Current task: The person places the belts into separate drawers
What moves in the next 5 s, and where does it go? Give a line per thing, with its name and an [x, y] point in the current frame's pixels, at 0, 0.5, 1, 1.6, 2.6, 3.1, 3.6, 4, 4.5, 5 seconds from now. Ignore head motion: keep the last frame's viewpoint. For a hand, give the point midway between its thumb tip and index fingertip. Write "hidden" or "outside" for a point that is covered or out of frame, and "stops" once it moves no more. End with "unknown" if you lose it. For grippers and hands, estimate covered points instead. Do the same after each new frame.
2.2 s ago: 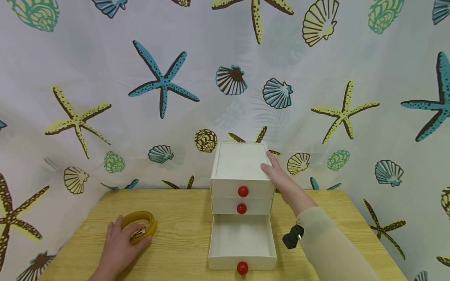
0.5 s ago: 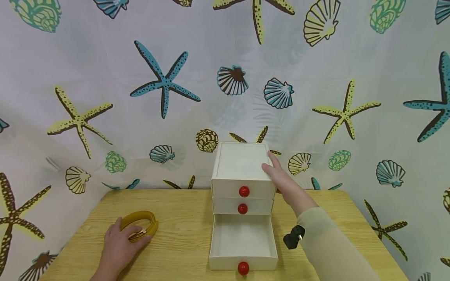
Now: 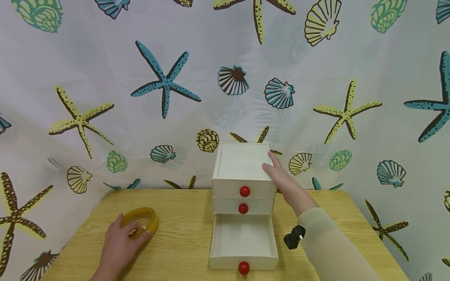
coiled yellow belt: [141, 222] [144, 220] [152, 217] [161, 215] [176, 214] [185, 216] [196, 220] [205, 224] [214, 226] [224, 230]
left hand: [144, 222] [148, 219] [154, 217] [164, 217] [176, 217] [184, 220] [194, 226] [201, 228] [210, 232] [218, 236]

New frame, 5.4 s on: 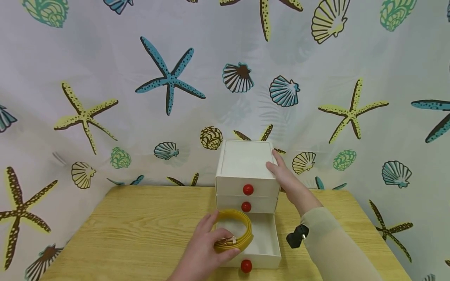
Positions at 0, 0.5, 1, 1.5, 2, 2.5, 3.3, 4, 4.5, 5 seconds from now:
coiled yellow belt: [233, 229] [239, 233] [243, 232] [245, 232] [247, 231] [249, 231] stops
left hand: [226, 236] [232, 239] [235, 237] [236, 236] [239, 234] [240, 233] [242, 232] [243, 231] [243, 233] [241, 234]

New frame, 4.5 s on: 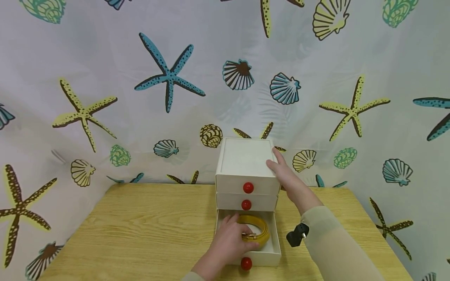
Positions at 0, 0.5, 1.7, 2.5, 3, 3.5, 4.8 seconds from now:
left hand: [243, 230] [240, 232] [237, 228] [235, 229] [233, 226] [234, 231] unknown

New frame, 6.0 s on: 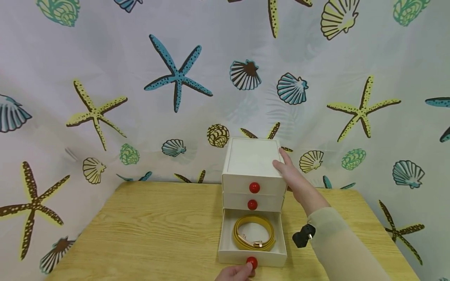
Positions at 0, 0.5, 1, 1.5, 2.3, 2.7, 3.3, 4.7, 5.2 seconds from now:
white drawer with red knob: [252, 245] [253, 243] [253, 241] [252, 237] [251, 231] [252, 229] [252, 224] [252, 218] [252, 216]
left hand: [241, 257] [241, 255] [243, 253] [241, 246] [241, 237] [241, 233] [240, 225] [240, 215] [240, 214]

